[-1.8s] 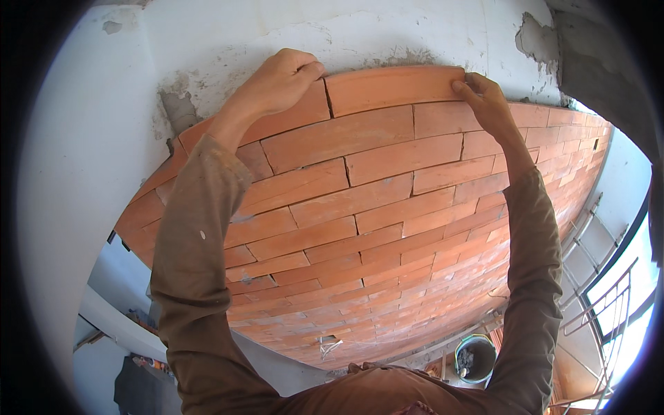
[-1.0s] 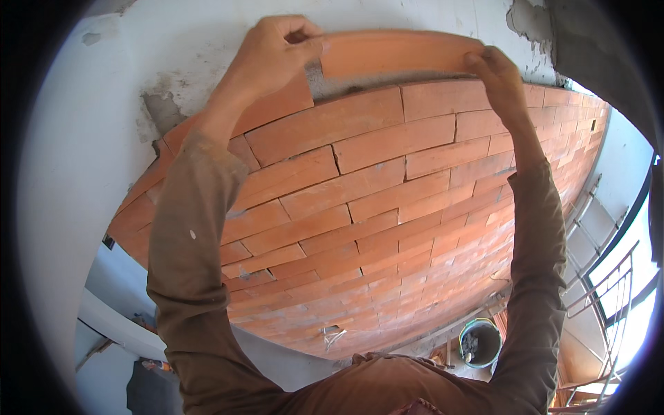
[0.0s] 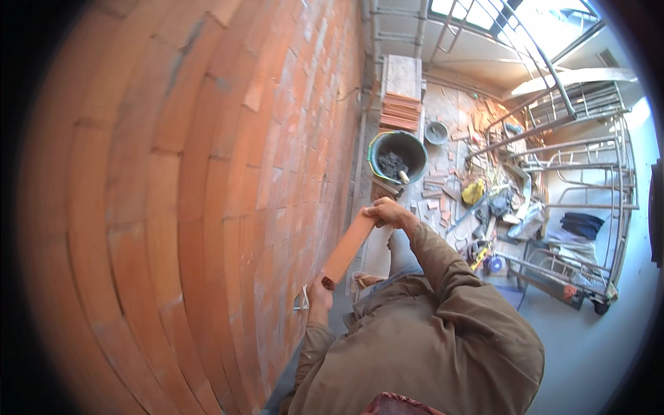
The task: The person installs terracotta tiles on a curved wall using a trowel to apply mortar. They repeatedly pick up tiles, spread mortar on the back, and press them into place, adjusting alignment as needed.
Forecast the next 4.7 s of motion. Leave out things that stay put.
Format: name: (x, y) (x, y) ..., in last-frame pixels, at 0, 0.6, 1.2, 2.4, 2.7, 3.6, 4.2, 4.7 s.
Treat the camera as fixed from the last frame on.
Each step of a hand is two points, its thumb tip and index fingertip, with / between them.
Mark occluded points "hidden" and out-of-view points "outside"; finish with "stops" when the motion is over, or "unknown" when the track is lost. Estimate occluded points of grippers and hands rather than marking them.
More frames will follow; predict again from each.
terracotta tile: (349, 247) (410, 118) (404, 114) stops
terracotta tile: (398, 127) (398, 127) (398, 127) (399, 126) (400, 125) (355, 182) (372, 173) (403, 121)
left hand: (320, 269)/(324, 271) (404, 232)/(401, 228) (417, 210)/(414, 204) (416, 215)/(414, 210) (417, 217)/(416, 212) (369, 202)/(359, 205) (386, 193)/(376, 194) (428, 224)/(421, 216)
right hand: (364, 210)/(368, 214) (425, 122)/(426, 125) (428, 123)/(431, 128) (424, 134)/(423, 137) (425, 133)/(424, 136) (400, 180)/(406, 176) (379, 173)/(378, 180) (405, 121)/(407, 121)

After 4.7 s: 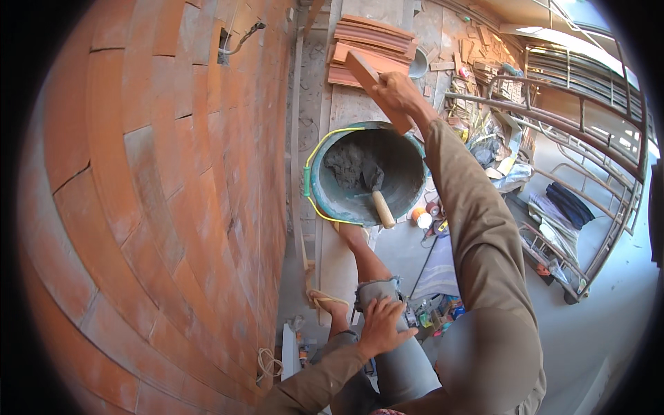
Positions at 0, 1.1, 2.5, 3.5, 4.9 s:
terracotta tile: (378, 60) (363, 64) hidden hidden hidden
terracotta tile: (376, 89) (367, 108) hidden hidden hidden
terracotta tile: hidden hidden (382, 93) outside hidden
left hand: (413, 324)/(402, 299) (406, 309)/(400, 291) (400, 313)/(394, 299) outside unknown
right hand: (378, 87)/(380, 83) (381, 71)/(381, 64) (418, 102)/(414, 95) unknown

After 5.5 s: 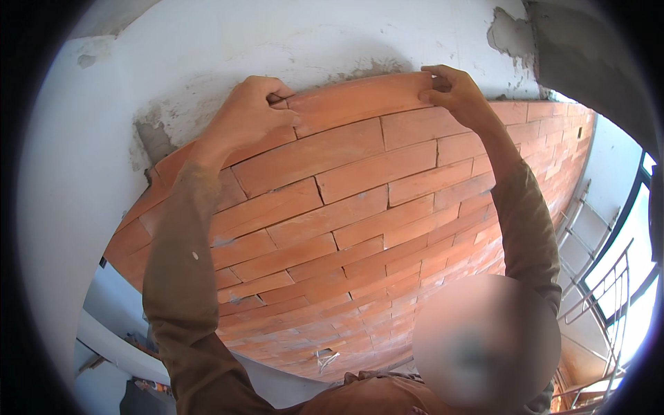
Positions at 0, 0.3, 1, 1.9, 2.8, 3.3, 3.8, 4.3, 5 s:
terracotta tile: (360, 102) (359, 101) (400, 125) (403, 360) (416, 371) (405, 371) (427, 362) (467, 343) (465, 337)
left hand: (297, 117)/(287, 105) (295, 115)/(288, 106) (304, 117)/(298, 104) (393, 355)/(388, 359) (407, 366)/(403, 372) (398, 368)/(394, 373) (419, 360)/(415, 365) (459, 344)/(458, 349) (457, 337)/(453, 340)
right hand: (424, 95)/(425, 70) (424, 94)/(425, 70) (492, 134)/(494, 121) (461, 369)/(466, 368) (472, 372)/(471, 375) (464, 372)/(462, 374) (463, 372)/(462, 376) (458, 371)/(466, 370) (468, 363)/(464, 367)

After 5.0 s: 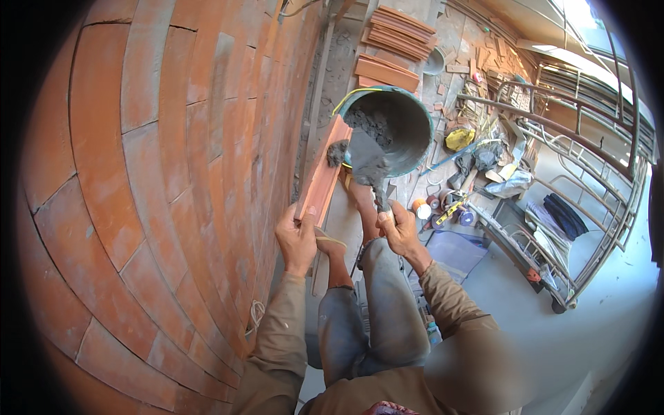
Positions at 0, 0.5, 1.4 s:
terracotta tile: (325, 173) (320, 191) (305, 243)
wooden-handled trowel: (375, 178) (363, 211) (377, 148)
left hand: (310, 206)/(311, 206) (305, 221)/(310, 218) (295, 268)/(300, 269)
right hand: (380, 213)/(379, 210) (380, 216)/(372, 234) (382, 159)/(383, 161)

